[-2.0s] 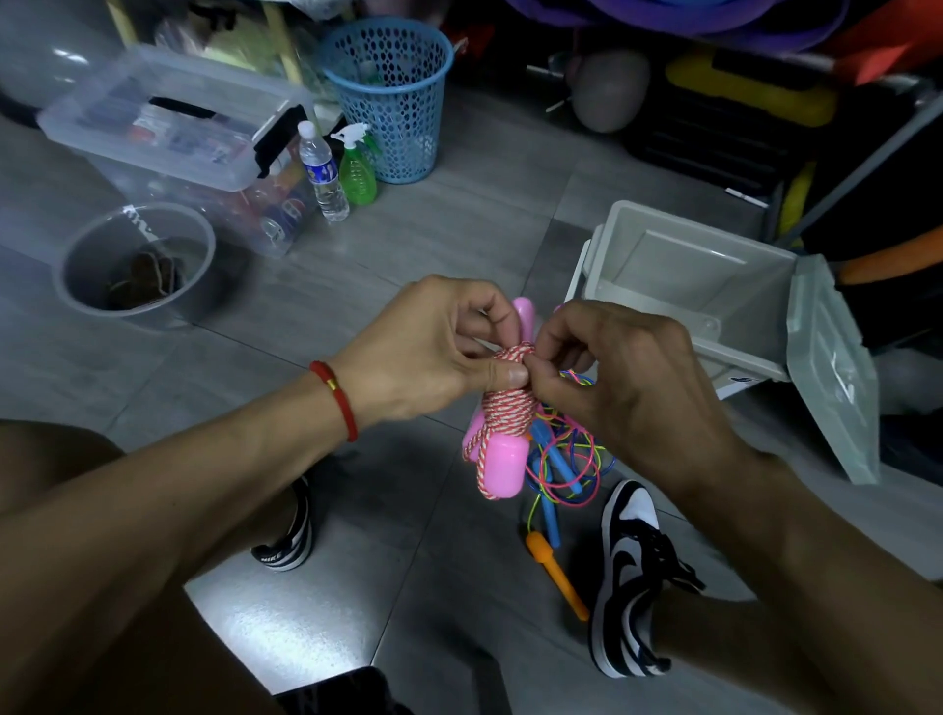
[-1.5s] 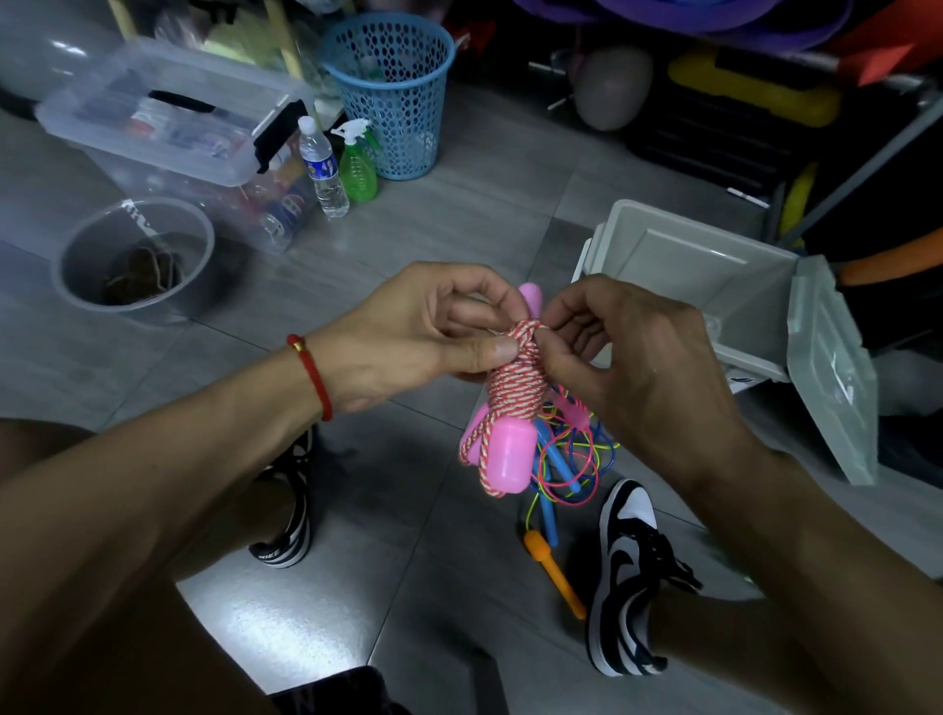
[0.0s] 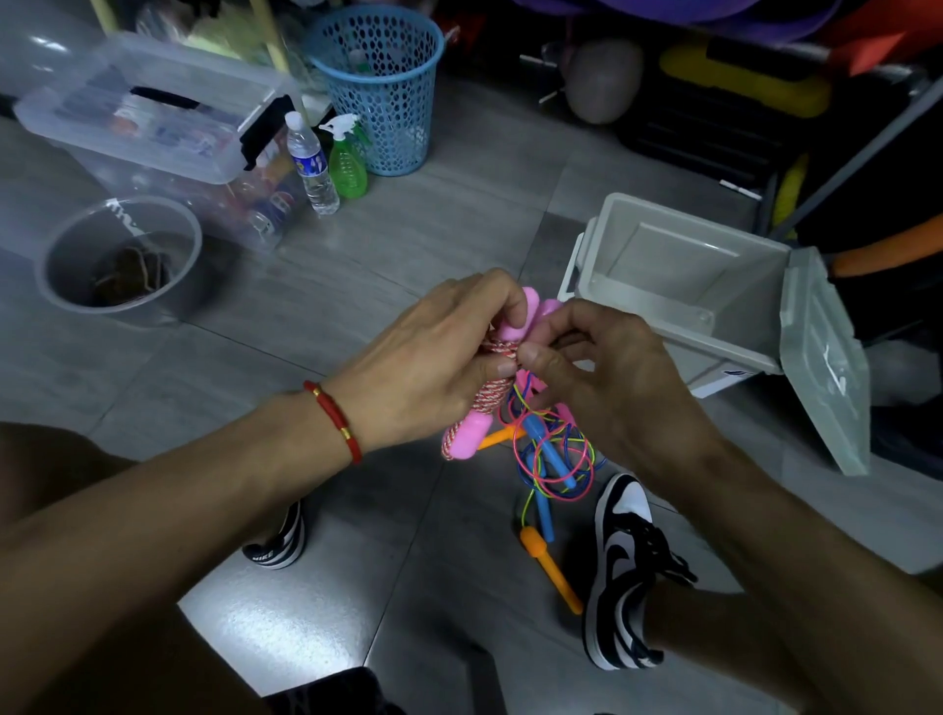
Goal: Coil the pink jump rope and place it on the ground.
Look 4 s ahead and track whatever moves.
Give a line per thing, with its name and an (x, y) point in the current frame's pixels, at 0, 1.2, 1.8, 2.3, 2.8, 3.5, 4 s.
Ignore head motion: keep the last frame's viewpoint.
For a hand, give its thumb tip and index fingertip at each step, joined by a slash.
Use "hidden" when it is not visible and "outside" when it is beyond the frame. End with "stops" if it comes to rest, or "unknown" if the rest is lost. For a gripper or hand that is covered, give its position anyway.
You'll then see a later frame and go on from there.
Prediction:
pink-handled jump rope with red-and-white braided cord: (492, 380) (473, 401) (487, 395) (478, 386) (504, 374) (527, 387) (573, 379)
left hand: (508, 362)/(510, 327) (522, 381)/(518, 358) (522, 435)/(524, 380) (519, 417)/(503, 369) (548, 421)/(512, 340) (563, 410)/(517, 361) (604, 405)/(568, 342)
right hand: (525, 351)/(531, 355) (529, 389)/(532, 367) (530, 413)/(543, 395) (525, 404)/(519, 373) (532, 390)/(543, 378) (552, 404)/(556, 388) (601, 384)/(609, 373)

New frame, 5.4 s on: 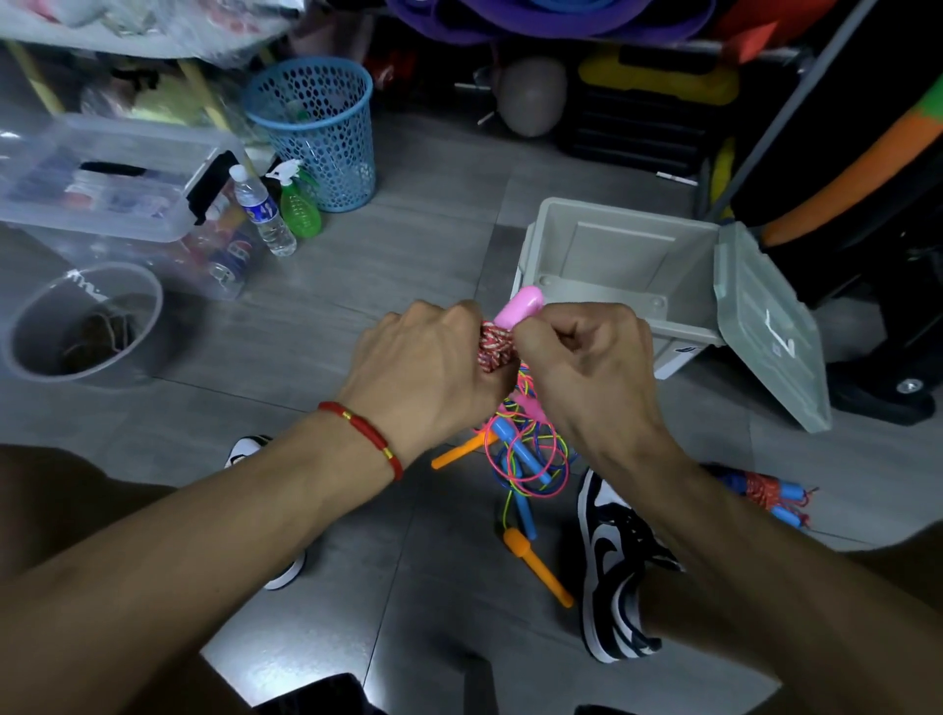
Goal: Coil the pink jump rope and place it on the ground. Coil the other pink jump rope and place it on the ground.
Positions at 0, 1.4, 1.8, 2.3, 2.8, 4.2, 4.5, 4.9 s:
pink-handled jump rope with red-and-white braided cord: (497, 343) (644, 304) (804, 426) (777, 567) hidden hidden hidden hidden
pink jump rope with smooth pink cord: (528, 435) (528, 435) (528, 435) (528, 435) (528, 435) (438, 285) (373, 242) (442, 220)
left hand: (512, 345)/(468, 340) (620, 337)/(641, 266) (737, 367)/(718, 301) (622, 392)/(639, 355) (499, 372)/(519, 350) (458, 313)/(447, 315) (287, 206)/(284, 218) (470, 297)/(470, 247)
right hand: (527, 326)/(561, 370) (645, 311)/(633, 254) (781, 422)/(792, 444) (757, 553)/(763, 567) (762, 362)/(746, 350) (486, 296)/(494, 294) (567, 354)/(574, 370) (459, 273)/(472, 287)

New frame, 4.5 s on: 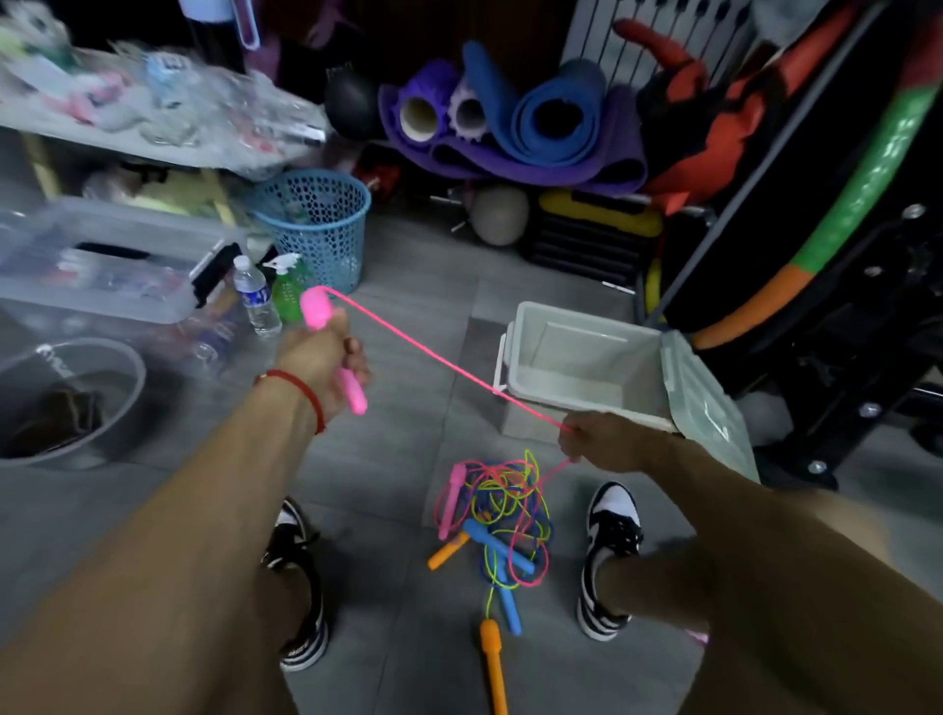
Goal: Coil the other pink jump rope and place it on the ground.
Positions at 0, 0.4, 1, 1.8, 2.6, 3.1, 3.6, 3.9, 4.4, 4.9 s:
pink jump rope with smooth pink cord: (420, 348) (474, 345) (430, 468) (409, 491) (386, 403) (408, 364) (427, 397) (435, 384) (460, 433) (423, 397)
tangle of blue and orange-handled yellow jump ropes: (501, 531) (501, 531) (501, 531) (501, 531) (524, 477) (501, 477) (538, 459) (555, 464) stops
left hand: (343, 313)/(342, 324) (500, 395)/(496, 354) (363, 447)/(380, 428) (337, 505)/(331, 474) (368, 439)/(341, 408) (394, 344)/(398, 368) (452, 429)/(434, 352) (441, 369)/(441, 389) (479, 448)/(472, 394) (348, 393)/(363, 400)
right hand: (567, 442)/(576, 457) (491, 375)/(499, 386) (486, 403)/(492, 407) (494, 422)/(499, 430) (493, 385)/(493, 392) (525, 438)/(537, 442) (496, 369)/(522, 386) (497, 426)/(519, 428) (504, 389)/(503, 398) (540, 413)/(552, 435)

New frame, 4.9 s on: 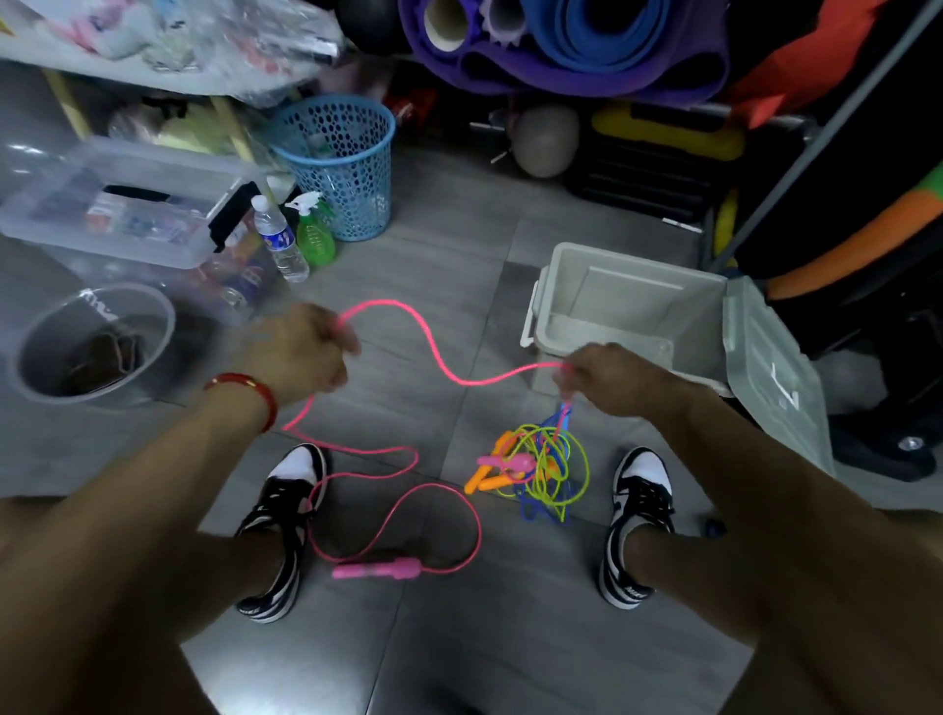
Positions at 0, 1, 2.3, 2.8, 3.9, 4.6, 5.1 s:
pink jump rope with smooth pink cord: (435, 351) (436, 330) (481, 408) (474, 413) (463, 395) (464, 375) (453, 361)
tangle of blue and orange-handled yellow jump ropes: (539, 466) (527, 426) (521, 397) (511, 397) (513, 427) (510, 421) (501, 421)
left hand: (336, 347)/(353, 355) (449, 369)/(435, 379) (480, 379)/(468, 383) (470, 356)/(464, 359) (491, 387)/(490, 385) (443, 362)/(457, 360) (430, 348)/(439, 351)
right hand: (557, 375)/(571, 400) (510, 353)/(528, 365) (598, 271)/(582, 308) (561, 279)/(560, 315) (516, 371)/(508, 357) (488, 380)/(502, 376) (487, 379)/(497, 377)

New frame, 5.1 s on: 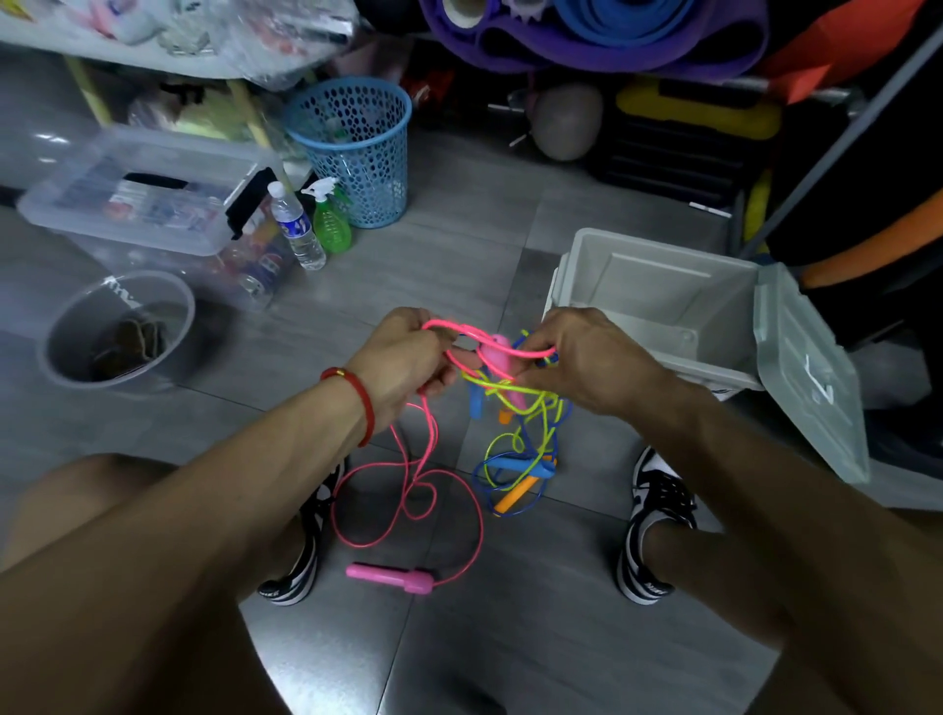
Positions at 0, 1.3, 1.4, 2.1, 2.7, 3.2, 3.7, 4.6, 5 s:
pink jump rope with smooth pink cord: (471, 351) (443, 322) (443, 314) (454, 361) (485, 358) (463, 356) (464, 277) (511, 402) (525, 351)
tangle of blue and orange-handled yellow jump ropes: (523, 416) (548, 383) (551, 381) (568, 397) (584, 408) (586, 426) (568, 428) (539, 424) (538, 409)
left hand: (448, 337)/(457, 340) (439, 308)/(425, 314) (433, 297)/(413, 295) (410, 398)/(427, 384) (449, 390)/(454, 350) (499, 371)/(467, 265) (411, 238)/(432, 262) (533, 417)/(494, 338) (558, 418)/(520, 336)
right hand: (507, 370)/(517, 368) (598, 314)/(601, 318) (599, 309)/(603, 314) (627, 297)/(626, 299) (644, 232)/(627, 259) (552, 288)/(547, 315) (579, 389)/(582, 397) (524, 335)/(531, 349) (533, 301)/(535, 316)

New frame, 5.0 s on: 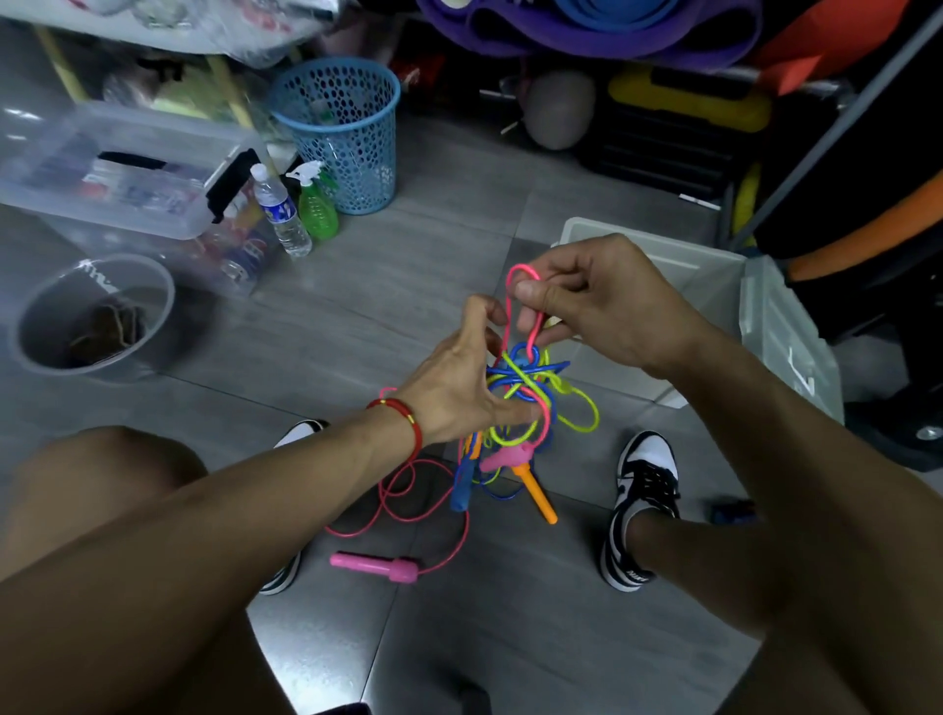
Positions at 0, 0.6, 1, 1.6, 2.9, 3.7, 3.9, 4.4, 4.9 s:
pink jump rope with smooth pink cord: (510, 339) (495, 392) (475, 399) (451, 401) (482, 386) (467, 361) (473, 347) (481, 340) (464, 403)
tangle of blue and orange-handled yellow jump ropes: (522, 398) (551, 387) (563, 380) (562, 401) (523, 401) (514, 405) (508, 406) (507, 402) (521, 416)
left hand: (542, 407)/(505, 324) (525, 376)/(526, 340) (494, 392)/(499, 363) (501, 342)/(487, 304) (506, 409)/(504, 360) (492, 356)/(503, 348) (481, 348)/(494, 336) (463, 343)/(484, 327) (493, 362)/(485, 356)
right hand: (518, 288)/(520, 303) (586, 257)/(574, 275) (605, 222)/(584, 247) (523, 304)/(523, 323) (513, 323)/(507, 340) (512, 344)/(515, 343) (519, 337)/(513, 347) (498, 343)/(500, 347) (502, 339)/(535, 369)

